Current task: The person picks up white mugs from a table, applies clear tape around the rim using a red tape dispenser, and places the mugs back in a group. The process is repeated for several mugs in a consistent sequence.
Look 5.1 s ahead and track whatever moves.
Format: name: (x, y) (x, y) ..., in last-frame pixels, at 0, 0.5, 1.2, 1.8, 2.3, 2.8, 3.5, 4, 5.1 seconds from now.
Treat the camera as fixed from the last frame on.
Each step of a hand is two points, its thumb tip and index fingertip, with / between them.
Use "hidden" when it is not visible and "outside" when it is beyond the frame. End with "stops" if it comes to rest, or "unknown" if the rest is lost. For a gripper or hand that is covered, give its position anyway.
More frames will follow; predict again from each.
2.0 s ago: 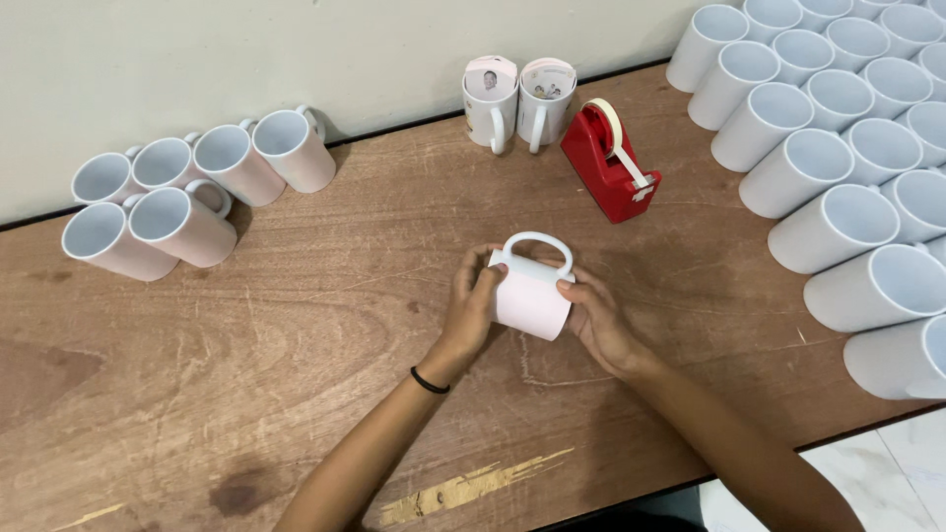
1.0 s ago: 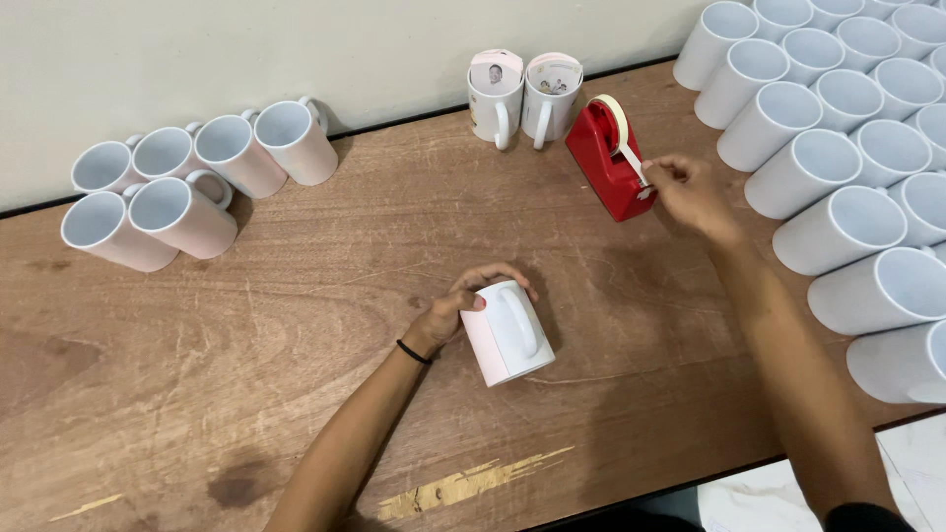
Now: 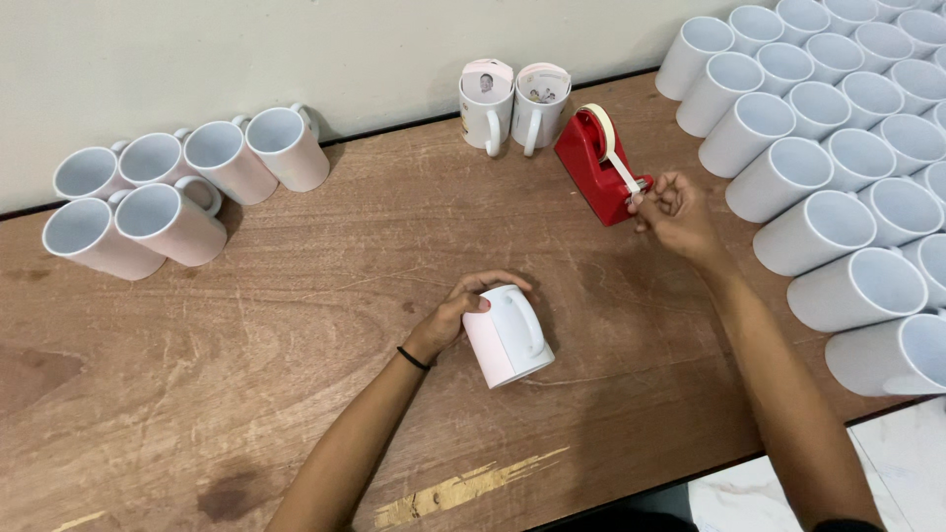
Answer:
white mug wrapped in pink paper: (507, 335) (513, 335) (520, 353) (520, 354) (524, 353) (524, 353) stops
small piece of tape: (636, 197) (612, 259) (527, 307) hidden hidden hidden (540, 331) stops
left hand: (483, 308)/(528, 281) (499, 308)/(536, 287) (533, 310)/(548, 303) (534, 313)/(545, 308) (533, 312)/(543, 311) (534, 309)/(544, 309) (533, 310)/(543, 304) (521, 338)/(540, 306) (529, 314)/(540, 302)
right hand: (633, 194)/(653, 187) (619, 256)/(643, 236) (537, 341)/(567, 337) (534, 338)/(558, 324) (534, 338)/(557, 321) (534, 335)/(558, 329) (545, 336)/(537, 300) stops

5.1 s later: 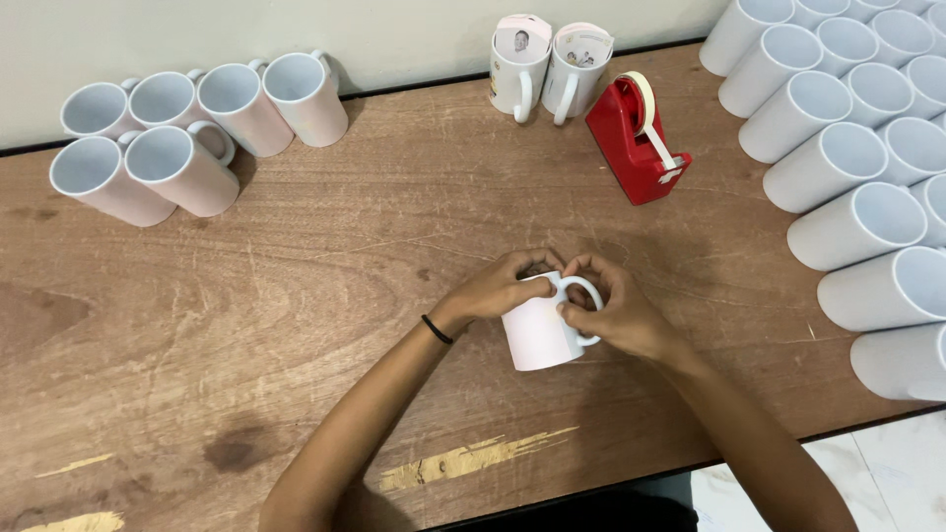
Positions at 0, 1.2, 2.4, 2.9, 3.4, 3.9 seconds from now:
white mug wrapped in pink paper: (544, 322) (565, 279) (271, 182) (190, 174) (211, 158) (214, 156)
left hand: (555, 290)/(565, 278) (556, 307)/(555, 186) (342, 182)/(256, 189) (270, 169)/(182, 184) (287, 165)/(202, 167) (291, 167)/(207, 167)
right hand: (562, 313)/(565, 278) (560, 325)/(584, 243) (341, 245)/(361, 151) (296, 200)/(279, 135) (298, 193)/(297, 124) (286, 183)/(294, 119)

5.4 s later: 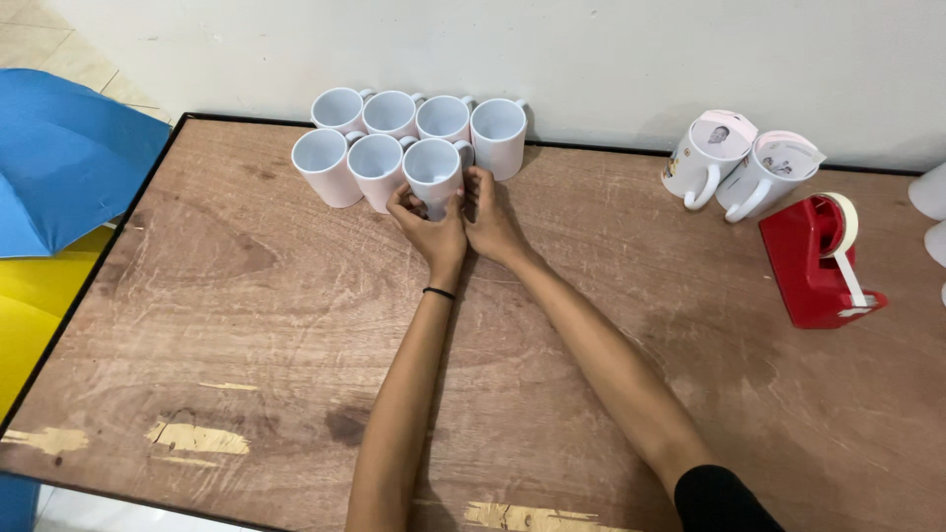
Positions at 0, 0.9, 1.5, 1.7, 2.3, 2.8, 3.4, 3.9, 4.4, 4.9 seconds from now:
white mug wrapped in pink paper: (433, 174) (466, 188) stops
white mug: outside outside outside (787, 301) (875, 390) (724, 357) (733, 339) (722, 339) (730, 373) (749, 376)
pink printed transfer paper: hidden hidden hidden hidden hidden hidden (804, 169) (845, 147) (738, 355) (744, 361)
left hand: (459, 195)/(406, 183) (533, 271)/(538, 267) (756, 338)/(795, 309) (746, 324)/(756, 316) (829, 413)/(829, 409) (670, 317)/(690, 332) (690, 330)/(713, 323) (669, 347)/(695, 342) (690, 347)/(703, 373) (739, 359)/(745, 390)
right hand: (447, 199)/(464, 167) (541, 265)/(528, 240) (806, 343)/(859, 317) (778, 342)/(842, 309) (813, 432)/outside (707, 408)/(736, 318) (807, 184)/(847, 158) (878, 141)/(871, 155) (745, 380)/(742, 363) (749, 378)/(752, 352)

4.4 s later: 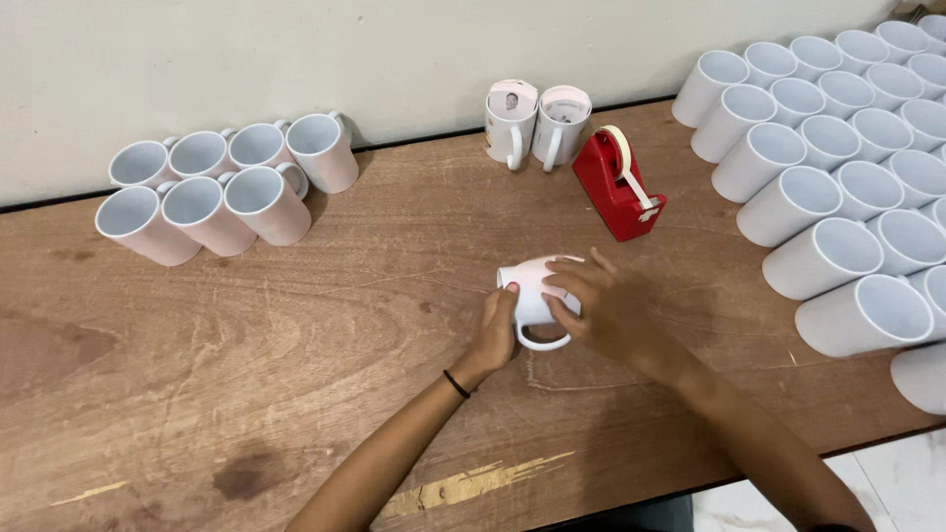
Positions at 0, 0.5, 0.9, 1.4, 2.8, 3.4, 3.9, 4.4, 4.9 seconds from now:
white mug: (540, 294) (540, 287) (542, 291) (544, 290) stops
left hand: (514, 285)/(536, 304) (531, 278)/(548, 303) (516, 275)/(544, 302) (524, 252)/(551, 288) (534, 280)/(528, 243) (532, 283)/(525, 247) (531, 281)/(525, 247) (535, 290)/(526, 247) (525, 307)/(518, 252)
right hand: (552, 296)/(545, 282) (550, 292)/(542, 270) (556, 292)/(550, 265) (567, 278)/(551, 257) (580, 283)/(561, 249) (580, 282)/(559, 249) (577, 282)/(557, 251) (581, 289)/(562, 249) (625, 231)/(619, 214)

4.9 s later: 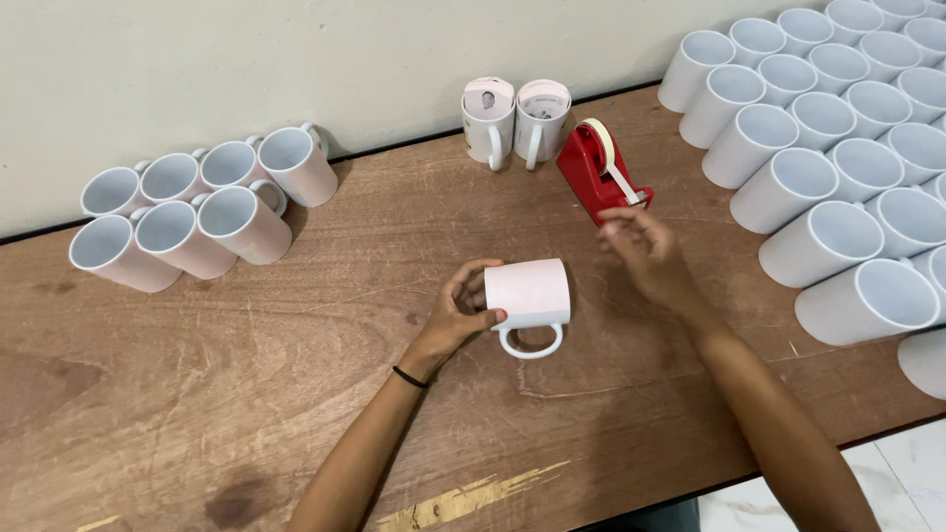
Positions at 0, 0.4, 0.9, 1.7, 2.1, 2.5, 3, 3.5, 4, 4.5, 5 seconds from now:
pink printed transfer paper: (528, 287) (535, 300) (540, 303) (540, 288) stops
small piece of tape: hidden hidden hidden (579, 291) (554, 317) (547, 316) (549, 317) (547, 317) (551, 313) (544, 314) (542, 311)
left hand: (509, 318)/(500, 260) (516, 328)/(513, 268) (519, 333)/(516, 272) (531, 319)/(507, 266) (534, 328)/(511, 273) (531, 324)/(508, 271) stops
right hand: (609, 231)/(602, 213) (627, 184)/(630, 190) (639, 200)/(650, 188) (590, 301)/(603, 289) (549, 315)/(571, 323) (551, 320)/(574, 324) (549, 320)/(569, 327) (546, 319)/(566, 326) (549, 318)/(573, 325) (544, 312)/(568, 323) (542, 311)/(580, 323)

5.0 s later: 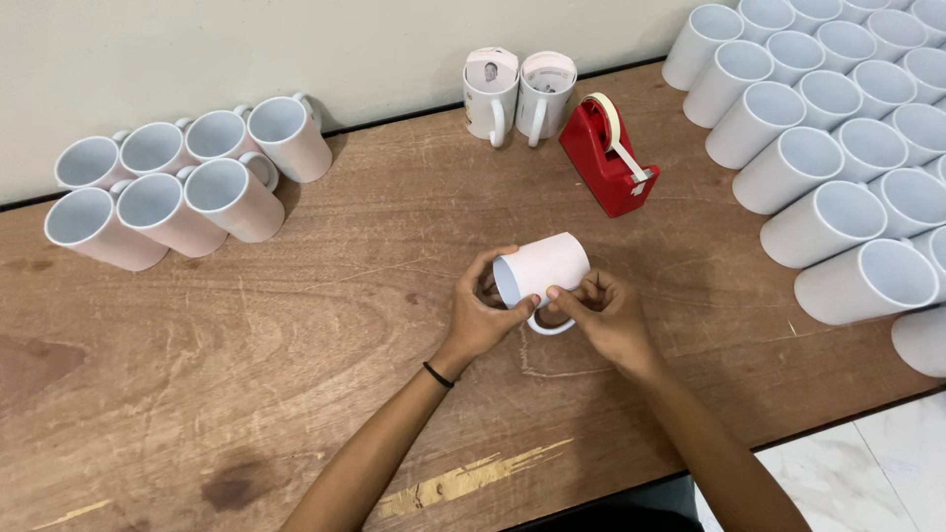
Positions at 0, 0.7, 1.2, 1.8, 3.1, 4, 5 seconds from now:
white mug: (541, 273) (542, 273) (548, 286) stops
pink printed transfer paper: (547, 265) (548, 266) (553, 278) (552, 268) (561, 279) stops
right hand: (551, 290)/(589, 302) (561, 306)/(597, 308) (553, 313)/(573, 234) (549, 300)/(575, 229) (555, 288)/(579, 253) (552, 304)/(572, 255) (565, 291)/(558, 258)

